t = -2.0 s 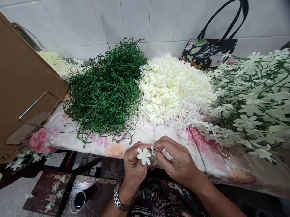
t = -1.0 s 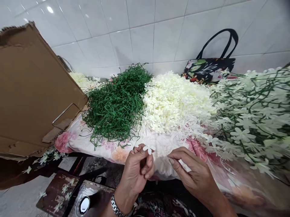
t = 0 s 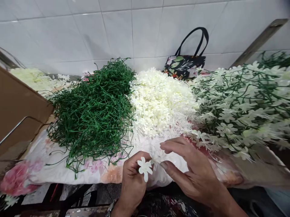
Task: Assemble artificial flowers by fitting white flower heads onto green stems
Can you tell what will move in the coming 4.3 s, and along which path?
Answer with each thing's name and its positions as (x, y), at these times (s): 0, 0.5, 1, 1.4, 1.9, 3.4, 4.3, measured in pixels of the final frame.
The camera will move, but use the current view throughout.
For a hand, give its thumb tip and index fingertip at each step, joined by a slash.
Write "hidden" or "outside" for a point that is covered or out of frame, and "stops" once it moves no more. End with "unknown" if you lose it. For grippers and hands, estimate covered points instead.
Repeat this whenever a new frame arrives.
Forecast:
green sprig with white flowers: (147, 165) (153, 170) (161, 172) (158, 169) (155, 170) (158, 169) (164, 181)
left hand: (154, 164)/(152, 169) (158, 174)/(157, 175) (164, 175)/(165, 182) (160, 175)/(161, 181) (161, 169)/(159, 179) (163, 172)/(161, 179) (163, 181)/(170, 179)
right hand: (167, 160)/(162, 148) (167, 167)/(164, 172) (174, 171)/(171, 177) (170, 168)/(165, 174) (169, 169)/(166, 173) (170, 171)/(168, 177) (175, 174)/(172, 182)

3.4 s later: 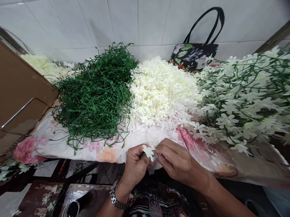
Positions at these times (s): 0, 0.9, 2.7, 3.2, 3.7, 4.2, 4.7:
green sprig with white flowers: (148, 152) (151, 161) hidden hidden hidden hidden hidden
white flower head: hidden hidden hidden hidden hidden (154, 143) (157, 157)
left hand: (153, 155)/(150, 161) (151, 162)/(157, 161) (156, 154)/(157, 156) (149, 149)/(153, 151) (148, 146)/(152, 145) (153, 143)/(151, 147) (156, 152)/(156, 152)

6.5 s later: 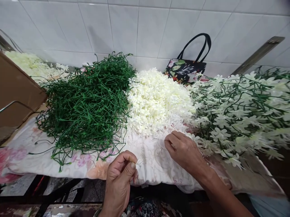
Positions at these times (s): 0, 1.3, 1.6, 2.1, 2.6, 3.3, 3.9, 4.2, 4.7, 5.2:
white flower head: (139, 163) (147, 169) (151, 176) (150, 172) (146, 172) (148, 174) (150, 173) (151, 174) (150, 174) (149, 171)
left hand: (137, 161)/(135, 164) (147, 164)/(143, 166) (148, 169)/(150, 174) (148, 167)/(147, 171) (146, 169)/(145, 169) (144, 173)/(146, 173) (147, 174)/(150, 177) (148, 174)/(151, 179) (151, 172)/(152, 176) (151, 169)/(147, 170)
right hand: (169, 139)/(169, 146) (161, 174)/(160, 184) (157, 175)/(157, 184) (154, 170)/(151, 175) (152, 173)/(148, 178) (153, 175)/(150, 181) (155, 171)/(153, 176) (155, 173)/(153, 178) (154, 171)/(153, 175) (155, 172)/(153, 172)

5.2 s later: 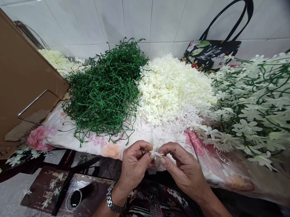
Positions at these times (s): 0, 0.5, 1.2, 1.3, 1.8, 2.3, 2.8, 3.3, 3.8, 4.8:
white flower head: (154, 154) (155, 155) (159, 156) (157, 154) (164, 151) (163, 150) (167, 148) (153, 149) (163, 157) (154, 160)
thin white stamen piece: (159, 154) (157, 155) (161, 156) (161, 156) hidden hidden hidden hidden hidden (158, 161)
green branched stem: hidden hidden hidden hidden (132, 119) (131, 122) (126, 128) (143, 135) (142, 147) (138, 172)
left hand: (156, 152)/(153, 153) (153, 154)/(157, 160) (156, 154)/(156, 159) (155, 154)/(157, 160) (127, 135)/(137, 135) (128, 126)/(134, 129) (122, 121)/(125, 120) (140, 129)/(138, 131) (154, 152)/(166, 158) (156, 157)/(154, 160)
right hand: (160, 156)/(158, 156) (160, 154)/(157, 158) (161, 157)/(159, 156) (161, 158)/(159, 156) (167, 151)/(167, 154) (168, 151)/(167, 154) (171, 149)/(169, 151) (156, 148)/(156, 151) (165, 156)/(164, 160) (163, 160)/(157, 165)

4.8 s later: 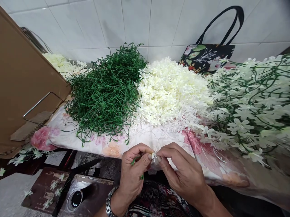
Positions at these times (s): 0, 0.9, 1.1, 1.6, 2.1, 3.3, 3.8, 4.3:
white flower head: (154, 157) (161, 159) (162, 155) (162, 154) (162, 157) (162, 154) (159, 156) (160, 158)
thin white stamen piece: (157, 157) hidden hidden hidden hidden (166, 155) (163, 158) hidden
green branched stem: (139, 168) (157, 166) (161, 165) (157, 168) (159, 167) (156, 165) (156, 168) (159, 161)
left hand: (155, 154)/(153, 157) (161, 158)/(164, 164) (164, 157)/(168, 163) (161, 152)/(159, 160) (162, 155)/(162, 163) (160, 153)/(159, 161) (157, 155)/(158, 161) (154, 158)/(160, 163)
right hand: (162, 156)/(156, 161) (166, 159)/(165, 161) (166, 157)/(164, 159) (166, 155)/(165, 159) (167, 157)/(166, 163) (163, 157)/(161, 154) (164, 159)/(160, 158) (165, 156)/(161, 160)

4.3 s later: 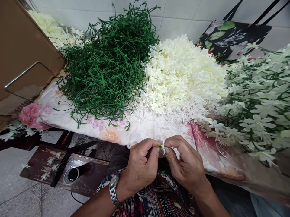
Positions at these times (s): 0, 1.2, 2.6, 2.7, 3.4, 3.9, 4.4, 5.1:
white flower head: (163, 148) (159, 143) (161, 146) (160, 145) (159, 145) (162, 144) (159, 143) (138, 129)
thin white stamen piece: hidden hidden (167, 147) (166, 146) (165, 148) (165, 147) (164, 145) (141, 132)
green branched stem: (161, 151) (158, 147) (159, 153) (158, 152) (151, 147) (158, 147) (153, 145) (147, 125)
left hand: (155, 147)/(162, 153) (153, 144)/(158, 152) (157, 145)/(160, 153) (156, 145)/(159, 152) (156, 144)/(155, 148) (159, 142)/(163, 150) (154, 143)/(153, 143) (149, 125)/(150, 129)
right hand: (168, 147)/(165, 150) (163, 144)/(160, 147) (166, 146)/(163, 149) (166, 145)/(163, 149) (170, 152)/(168, 147) (166, 144)/(163, 147) (170, 147)/(166, 148) (173, 127)/(168, 130)

